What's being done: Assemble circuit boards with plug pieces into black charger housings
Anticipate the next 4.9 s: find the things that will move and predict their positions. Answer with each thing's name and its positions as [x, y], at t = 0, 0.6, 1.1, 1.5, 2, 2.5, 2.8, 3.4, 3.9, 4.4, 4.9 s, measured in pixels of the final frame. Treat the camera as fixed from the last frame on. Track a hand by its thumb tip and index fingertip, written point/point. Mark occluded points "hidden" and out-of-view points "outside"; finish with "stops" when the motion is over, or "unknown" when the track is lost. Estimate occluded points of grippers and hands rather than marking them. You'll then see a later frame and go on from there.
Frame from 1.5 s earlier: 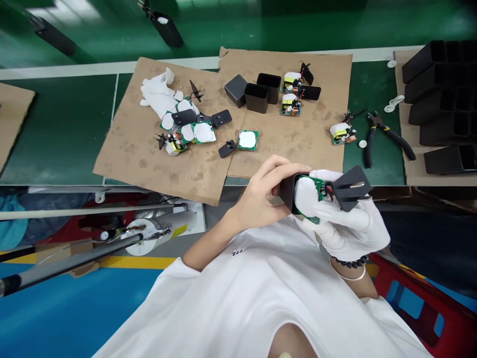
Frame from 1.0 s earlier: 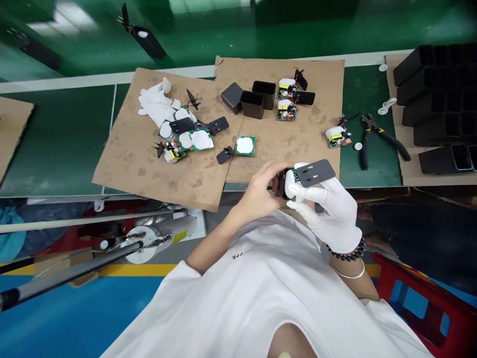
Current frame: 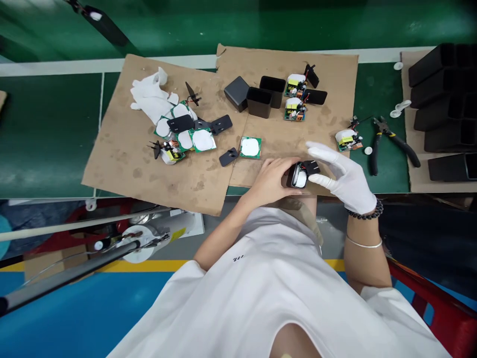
black charger housing: [294, 176] [305, 174] [306, 179] [342, 171] [318, 172] [319, 171] [319, 171] [313, 169] [338, 167] [329, 165] [350, 176]
circuit board with plug piece: [300, 176] [307, 171] [309, 175] [361, 168] [321, 172] [320, 169] [320, 168] [318, 165] hidden hidden hidden
left hand: [301, 193]/[301, 162] [305, 180]/[302, 163] [304, 182]/[307, 162] [283, 184]/[278, 154] [325, 184]/[320, 156] [328, 179]/[317, 158] [322, 179]/[315, 158] [331, 175]/[315, 162] [291, 177]/[289, 165] [284, 175]/[288, 177] [284, 176]/[288, 178]
right hand: [307, 179]/[307, 154] [306, 177]/[314, 174] [298, 183]/[306, 170] [327, 178]/[335, 165] [308, 180]/[324, 162] [307, 177]/[326, 159] [309, 178]/[314, 163] [310, 176]/[313, 164] [328, 172]/[332, 165] [327, 164]/[334, 159] [357, 174]/[331, 167]

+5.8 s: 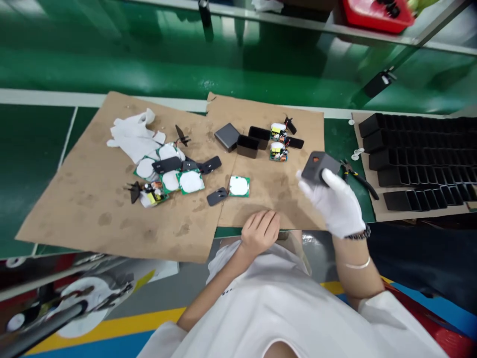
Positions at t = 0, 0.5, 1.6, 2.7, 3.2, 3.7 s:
black charger housing: [320, 169] [330, 55] hidden hidden hidden hidden
black charger housing: [247, 146] [247, 146] [247, 146] [279, 206] [288, 214] [289, 214]
circuit board with plug piece: [279, 152] [279, 152] [281, 155] [330, 204] [342, 216] hidden
left hand: [274, 219]/[280, 214] [272, 222]/[279, 217] [261, 193]/[263, 185] [282, 219]/[276, 196] [287, 238]/[300, 191] [296, 236]/[298, 201]
right hand: [322, 169]/[318, 163] [308, 95]/[317, 84] [297, 152]/[293, 150] [342, 191]/[331, 186] [347, 208]/[341, 197] unknown

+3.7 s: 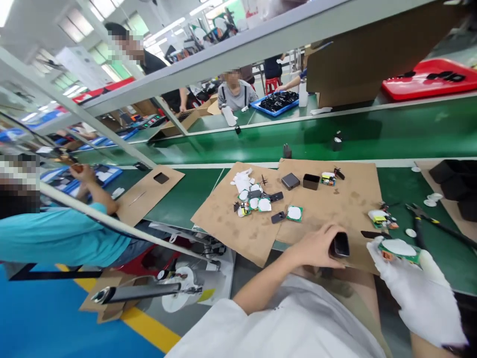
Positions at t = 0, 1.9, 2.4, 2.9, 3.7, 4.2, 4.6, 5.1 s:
black charger housing: [339, 246] [364, 257] [361, 256] [356, 255] [349, 233] stops
left hand: [348, 270]/[348, 233] [365, 269]/[360, 259] [370, 273]/[358, 259] [368, 273]/[352, 256] [342, 250]/[339, 246] [354, 253]/[343, 219] [354, 251]/[344, 224] [353, 249]/[346, 218]

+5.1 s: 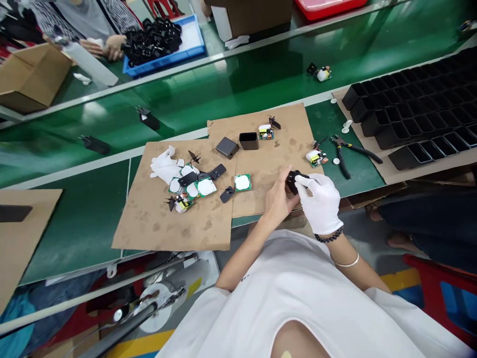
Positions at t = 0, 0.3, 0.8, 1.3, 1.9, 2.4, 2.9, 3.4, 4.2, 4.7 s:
black charger housing: [294, 183] [291, 184] [295, 183] [299, 185] [297, 187] [293, 189] [286, 192] [289, 188] [282, 191] [282, 187]
circuit board with plug piece: [296, 179] [292, 179] [297, 176] [303, 177] [300, 184] [295, 184] [288, 186] [291, 188] [278, 189] [287, 187]
circuit board with plug piece: [323, 74] [323, 74] [323, 74] [323, 74] [323, 74] [323, 74] [323, 74] [323, 74] [246, 89] [269, 148]
left hand: [301, 193]/[290, 168] [301, 194]/[290, 171] [300, 193]/[293, 169] [303, 195]/[299, 171] [300, 195]/[298, 174] [294, 194]/[295, 178] [285, 195]/[283, 180] [283, 194]/[283, 168] [258, 97]/[250, 91] [251, 187]/[257, 175]
right hand: [298, 182]/[295, 179] [298, 182]/[291, 179] [299, 178]/[300, 177] [301, 178]/[301, 178] [295, 190]/[298, 179] [295, 192]/[290, 184] [286, 192]/[281, 184] [287, 197]/[289, 179] [287, 196]/[282, 187] [341, 106]/[341, 97]

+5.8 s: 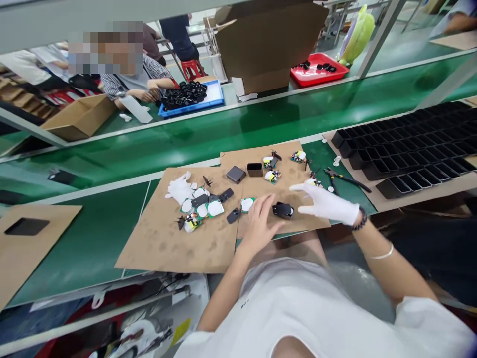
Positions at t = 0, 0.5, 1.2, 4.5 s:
black charger housing: [282, 210] [285, 212] [288, 224] [297, 238]
circuit board with plug piece: [287, 210] [287, 208] [291, 220] [300, 234]
left hand: [281, 221]/[274, 198] [287, 221]/[274, 186] [300, 234]/[295, 218] [288, 210]/[295, 216]
right hand: [296, 204]/[287, 186] [284, 204]/[281, 204] [297, 226]/[298, 222] [315, 243]/[298, 209]

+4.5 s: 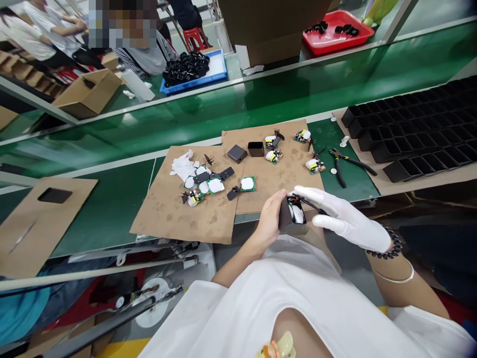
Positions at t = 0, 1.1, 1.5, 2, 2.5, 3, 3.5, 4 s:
left hand: [285, 188]/[293, 195] [264, 192]/[281, 195] [270, 189]/[288, 196] [269, 196]/[286, 195] [270, 199]/[285, 196] [270, 196]/[285, 196] [269, 188]/[284, 194] [277, 186]/[289, 197]
right hand: [307, 217]/[293, 186] [297, 230]/[290, 205] [315, 215]/[312, 195] [316, 227]/[305, 209] [314, 227]/[302, 205] [314, 221]/[297, 204] [327, 212]/[312, 211] [317, 219]/[316, 218]

